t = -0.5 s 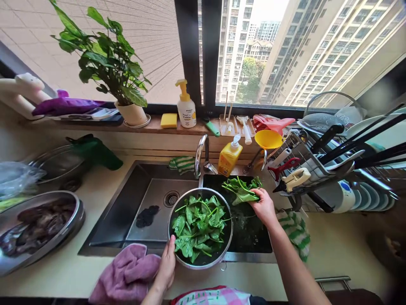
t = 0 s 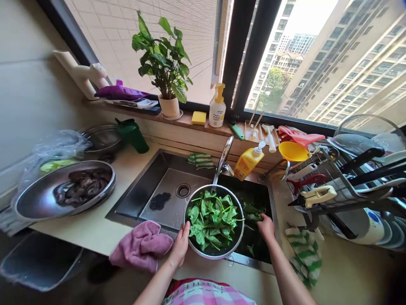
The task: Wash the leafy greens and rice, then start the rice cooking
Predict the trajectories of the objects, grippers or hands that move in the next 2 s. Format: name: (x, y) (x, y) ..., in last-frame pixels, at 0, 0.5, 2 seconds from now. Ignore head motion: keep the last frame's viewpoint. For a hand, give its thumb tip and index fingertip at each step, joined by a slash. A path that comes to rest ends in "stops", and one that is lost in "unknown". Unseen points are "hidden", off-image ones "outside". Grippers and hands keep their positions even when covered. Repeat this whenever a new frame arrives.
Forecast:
bunch of leafy greens: (251, 213) (262, 191) (213, 213)
right hand: (258, 218)/(257, 214) (270, 203)/(268, 197) (211, 227)/(208, 208)

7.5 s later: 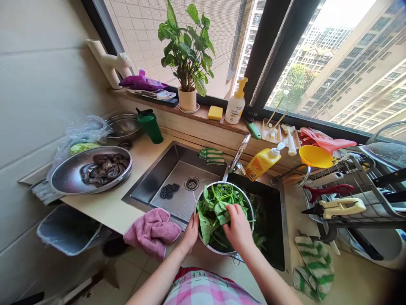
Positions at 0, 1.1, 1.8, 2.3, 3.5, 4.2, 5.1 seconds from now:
round metal colander: (225, 218) (226, 217) (225, 218) (225, 218) (223, 217) (224, 218) (211, 222)
long green stem with leaf: hidden (225, 214) (214, 217) (220, 226) (250, 232) (222, 218) (204, 223)
right hand: (230, 223)/(224, 209) (226, 235)/(225, 237) (218, 210)/(219, 214) (215, 208)/(214, 209) (259, 234)/(254, 230) (235, 200)/(235, 201) (239, 236)/(242, 224)

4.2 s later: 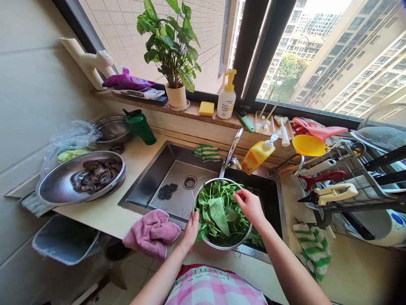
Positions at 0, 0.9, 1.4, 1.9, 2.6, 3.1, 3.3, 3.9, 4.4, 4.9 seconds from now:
round metal colander: (223, 213) (211, 218) (205, 220) (206, 220) (206, 220) (208, 218) (210, 217) (213, 216) (216, 216) (218, 215)
long green stem with leaf: (219, 214) (204, 220) (198, 222) (198, 222) (199, 221) (201, 219) (203, 218) (207, 219) (209, 218) (211, 216)
bunch of leafy greens: hidden hidden hidden hidden hidden (247, 203) (262, 194) (258, 204) (257, 203) (272, 197)
right hand: (231, 195)/(232, 196) (240, 229)/(242, 217) (236, 212)/(233, 203) (241, 210)/(237, 204) (231, 231)/(228, 215) (255, 216)/(250, 209) (268, 202)/(265, 196) (261, 209)/(259, 205) (264, 210)/(263, 206) (284, 209)/(283, 198)

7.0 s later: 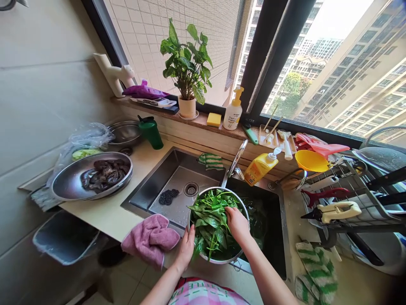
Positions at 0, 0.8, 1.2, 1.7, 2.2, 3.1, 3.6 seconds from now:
round metal colander: (219, 225) (218, 224) (217, 224) (217, 223) (219, 224) (212, 231) (209, 235)
bunch of leafy greens: (214, 218) (216, 217) (214, 218) (215, 218) (217, 216) (212, 224) (209, 228)
right hand: (229, 211)/(224, 209) (244, 204)/(241, 199) (233, 209)/(229, 203) (241, 225)/(232, 205) (215, 250)/(210, 251) unknown

